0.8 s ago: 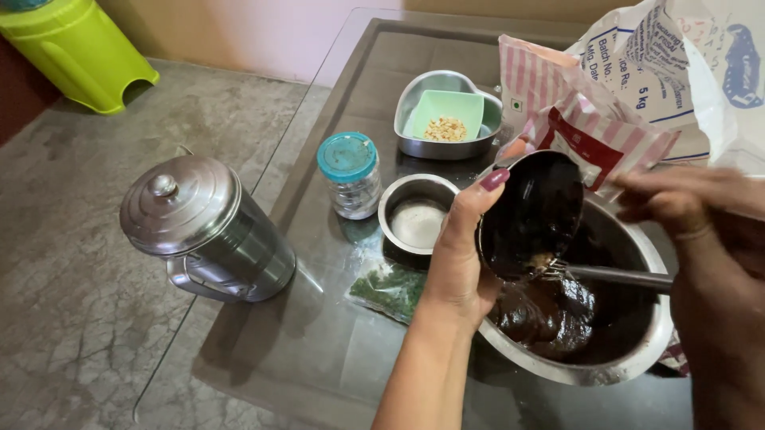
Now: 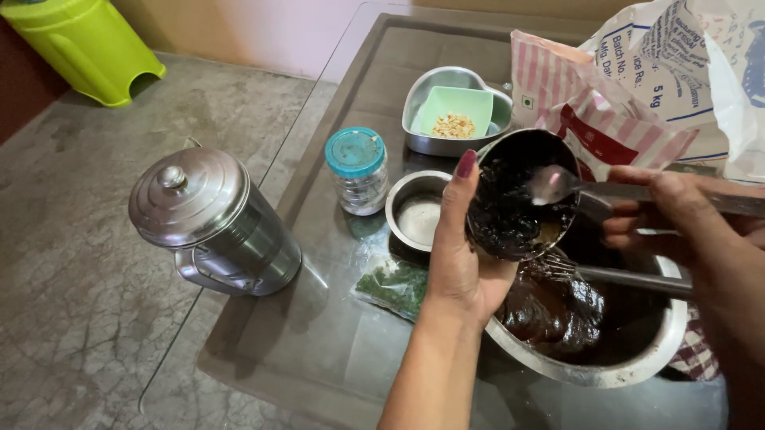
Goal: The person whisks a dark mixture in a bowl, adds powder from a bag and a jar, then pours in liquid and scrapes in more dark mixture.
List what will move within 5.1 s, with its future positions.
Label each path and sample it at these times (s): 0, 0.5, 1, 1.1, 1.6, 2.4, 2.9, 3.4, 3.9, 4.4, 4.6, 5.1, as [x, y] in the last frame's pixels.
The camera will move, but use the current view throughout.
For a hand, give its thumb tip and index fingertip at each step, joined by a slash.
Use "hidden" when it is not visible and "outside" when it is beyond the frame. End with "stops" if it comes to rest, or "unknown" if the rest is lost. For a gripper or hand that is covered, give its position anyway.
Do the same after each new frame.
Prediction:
small steel bowl with dark paste: [522, 196] [554, 209] [532, 203] [530, 196] [533, 201] [510, 180] [468, 177] [462, 181] [459, 181] stops
metal spoon: [639, 193] [634, 180] [621, 198] [634, 190] [634, 202] [638, 202] [648, 209] [628, 221] [633, 221] [620, 222] [605, 229] [567, 253]
left hand: [457, 171]/[494, 151] [478, 166]/[545, 168] [477, 173]/[508, 155] [477, 172]/[510, 147] [521, 198]/[526, 145] [486, 186]/[485, 123] [407, 166]/[432, 135] [405, 168]/[435, 143] [399, 170]/[425, 143] [395, 173]/[418, 143] [395, 171]/[425, 142] [392, 174]/[416, 145]
right hand: [662, 174]/[621, 178] [636, 173]/[623, 162] [637, 187]/[631, 181] [633, 197]/[631, 170] [624, 193]/[611, 188] [663, 186]/[627, 196] [643, 196]/[633, 193] [616, 221]/[608, 210] [602, 222]/[599, 213] [603, 216]/[601, 208] [585, 226]/[591, 214] [569, 233]/[567, 229]

